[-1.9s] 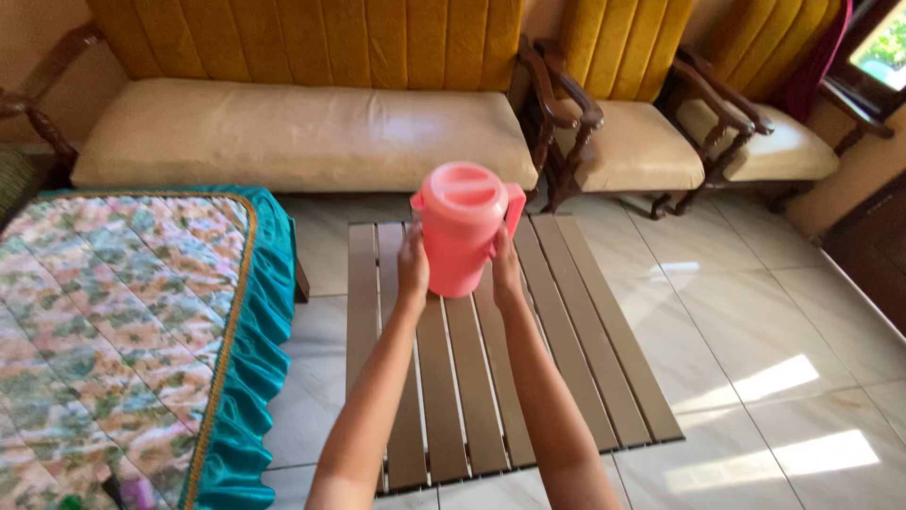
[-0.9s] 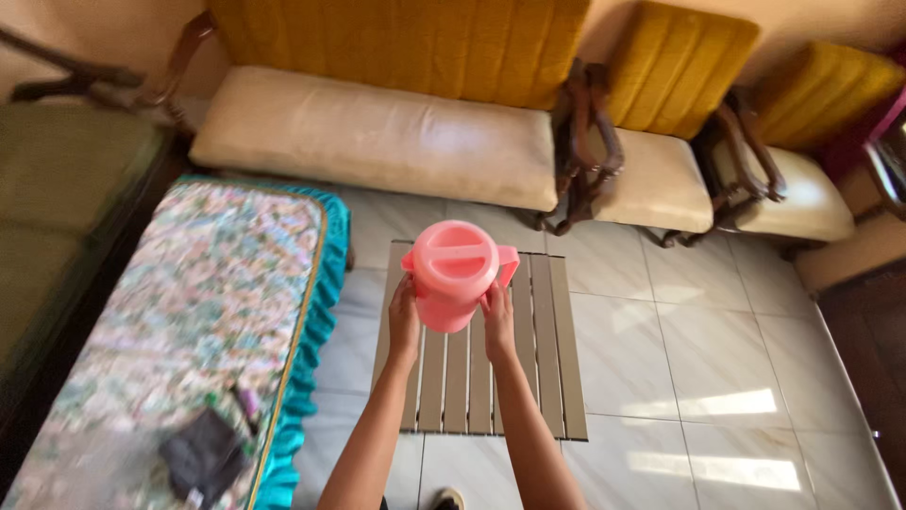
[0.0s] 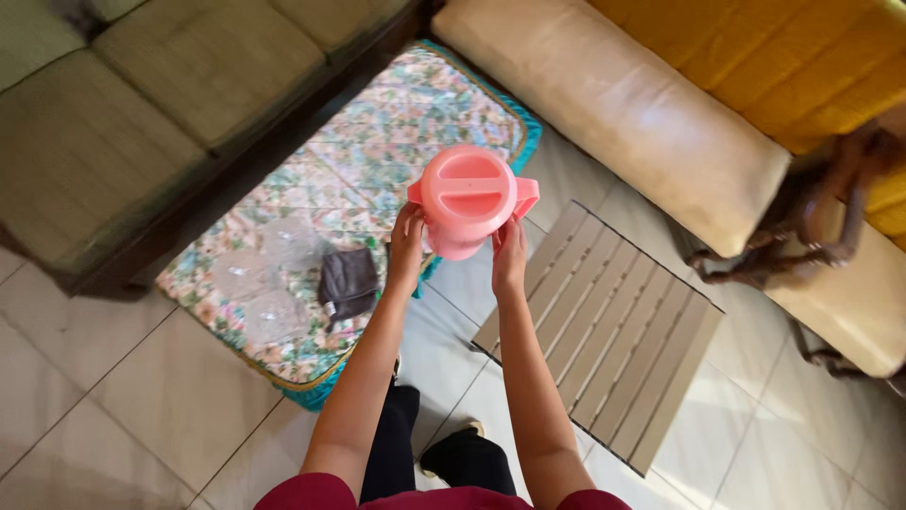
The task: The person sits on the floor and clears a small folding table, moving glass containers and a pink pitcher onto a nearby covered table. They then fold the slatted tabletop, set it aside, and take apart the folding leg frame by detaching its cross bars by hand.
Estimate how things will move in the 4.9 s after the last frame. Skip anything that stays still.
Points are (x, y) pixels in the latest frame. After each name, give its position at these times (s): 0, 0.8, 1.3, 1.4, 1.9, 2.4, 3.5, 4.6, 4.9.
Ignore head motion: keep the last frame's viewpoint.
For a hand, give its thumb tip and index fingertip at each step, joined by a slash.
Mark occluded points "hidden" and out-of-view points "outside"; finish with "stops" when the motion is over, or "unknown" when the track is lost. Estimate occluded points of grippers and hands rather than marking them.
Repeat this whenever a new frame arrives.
pink plastic pitcher: (466, 201) (374, 179) (360, 174) (360, 173) (354, 173) (354, 180) stops
left hand: (418, 212)/(422, 198) (342, 195)/(347, 188) (326, 183)/(337, 179) (326, 184)/(337, 180) (322, 186)/(331, 179) (328, 198)/(340, 199) (401, 221)/(410, 210) (526, 275)/(535, 267) (548, 304)/(555, 291)
right hand: (514, 222)/(506, 206) (417, 184)/(413, 178) (401, 182)/(393, 179) (401, 180)/(392, 177) (395, 179)/(389, 176) (398, 185)/(393, 179) (465, 221)/(458, 212) (562, 291)/(562, 278) (585, 326)/(586, 311)

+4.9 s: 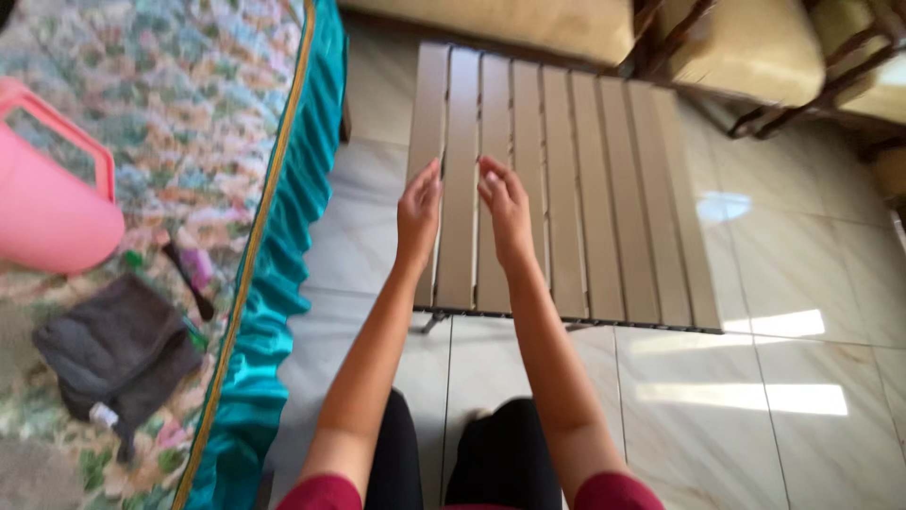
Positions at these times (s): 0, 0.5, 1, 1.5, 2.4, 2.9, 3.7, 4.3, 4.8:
left hand: (437, 183)/(436, 166) (466, 231)/(466, 211) (482, 266)/(481, 247) (487, 298)/(485, 273) (485, 295)/(502, 271) (481, 293)/(492, 272) (462, 321)/(477, 301) (458, 335)/(473, 316) (485, 367)/(471, 311)
right hand: (495, 178)/(486, 162) (538, 242)/(532, 227) (537, 278)/(536, 260) (527, 300)/(534, 280) (542, 303)/(542, 275) (545, 295)/(545, 271) (532, 327)/(533, 303) (530, 345)/(532, 320) (489, 362)/(521, 319)

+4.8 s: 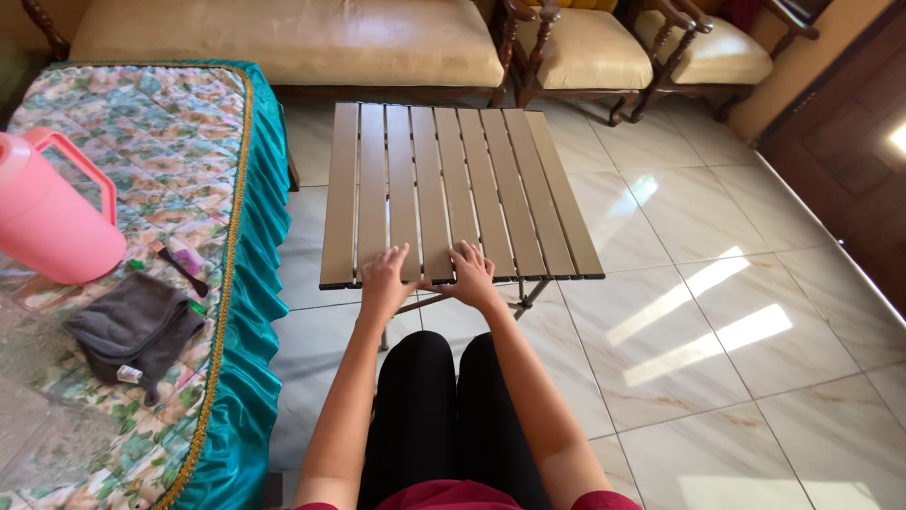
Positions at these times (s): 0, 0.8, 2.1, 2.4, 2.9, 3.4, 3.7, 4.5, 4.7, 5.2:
left hand: (428, 284)/(405, 244) (337, 232)/(324, 224) (345, 230)/(334, 233) (346, 228)/(335, 230) (350, 225)/(340, 220) (355, 219)/(339, 207) (354, 204)/(345, 197) (374, 215)/(374, 220) (375, 217)/(371, 217) (376, 234)/(353, 213)
right hand: (436, 289)/(452, 249) (363, 229)/(366, 211) (364, 233)/(366, 222) (366, 232)/(367, 224) (366, 233)/(368, 223) (367, 230)/(368, 221) (367, 229)/(367, 220) (379, 214)/(378, 202) (378, 215)/(380, 205) (381, 224)/(381, 208)

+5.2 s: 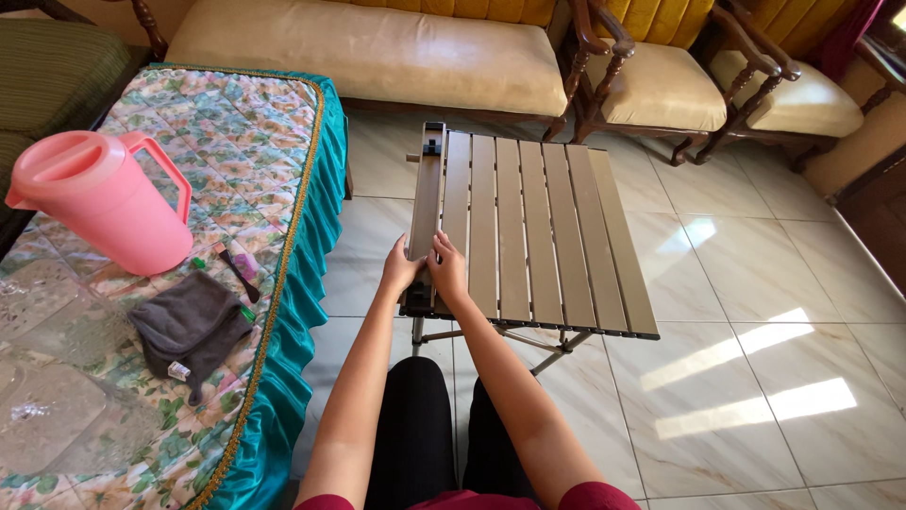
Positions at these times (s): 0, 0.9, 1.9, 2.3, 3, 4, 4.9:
tan slatted roll-up tabletop: (518, 224) (522, 223) (530, 224) (529, 225) (532, 229) (539, 226) (543, 225)
left hand: (425, 259)/(404, 234) (433, 251)/(418, 237) (441, 238)/(437, 230) (434, 247)/(438, 238) (447, 254)/(429, 240) (466, 245)/(454, 241) (464, 245)/(460, 241)
right hand: (432, 251)/(434, 234) (435, 251)/(437, 238) (439, 230)/(446, 221) (429, 233)/(452, 223) (450, 236)/(464, 228) (483, 241)/(487, 235) (487, 244)/(489, 236)

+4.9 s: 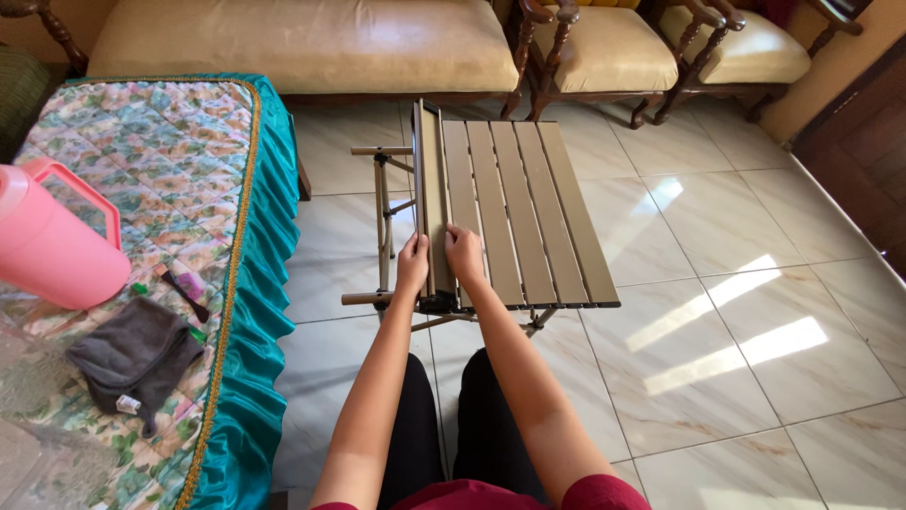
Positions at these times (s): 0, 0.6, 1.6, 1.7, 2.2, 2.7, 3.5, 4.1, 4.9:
left hand: (425, 237)/(422, 232) (419, 250)/(416, 241) (430, 250)/(421, 234) (431, 249)/(425, 234) (446, 245)/(436, 229) (456, 245)/(447, 229) (469, 243)/(457, 227) (465, 243)/(455, 227) (459, 253)/(454, 236)
right hand: (448, 232)/(449, 224) (408, 234)/(440, 231) (446, 229)/(460, 209) (447, 228)/(460, 209) (465, 227)/(472, 215) (473, 225)/(476, 215) (484, 226)/(482, 216) (481, 229)/(483, 216) (458, 238)/(479, 207)

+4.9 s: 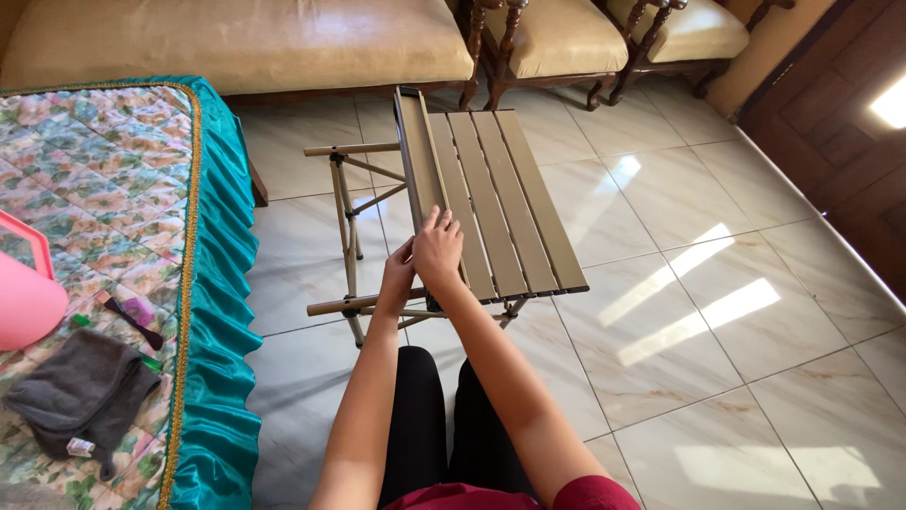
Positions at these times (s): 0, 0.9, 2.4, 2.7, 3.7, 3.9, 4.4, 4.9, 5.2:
left hand: (423, 251)/(417, 234) (431, 246)/(423, 226) (449, 238)/(438, 233) (450, 234)/(425, 228) (542, 238)/(531, 222) (540, 248)/(533, 227) (545, 254)/(536, 232) stops
right hand: (421, 235)/(440, 202) (446, 231)/(463, 203) (464, 237)/(483, 229) (480, 233)/(486, 229) (549, 231)/(563, 221) (549, 237)/(559, 242) (559, 256)/(569, 260) stops

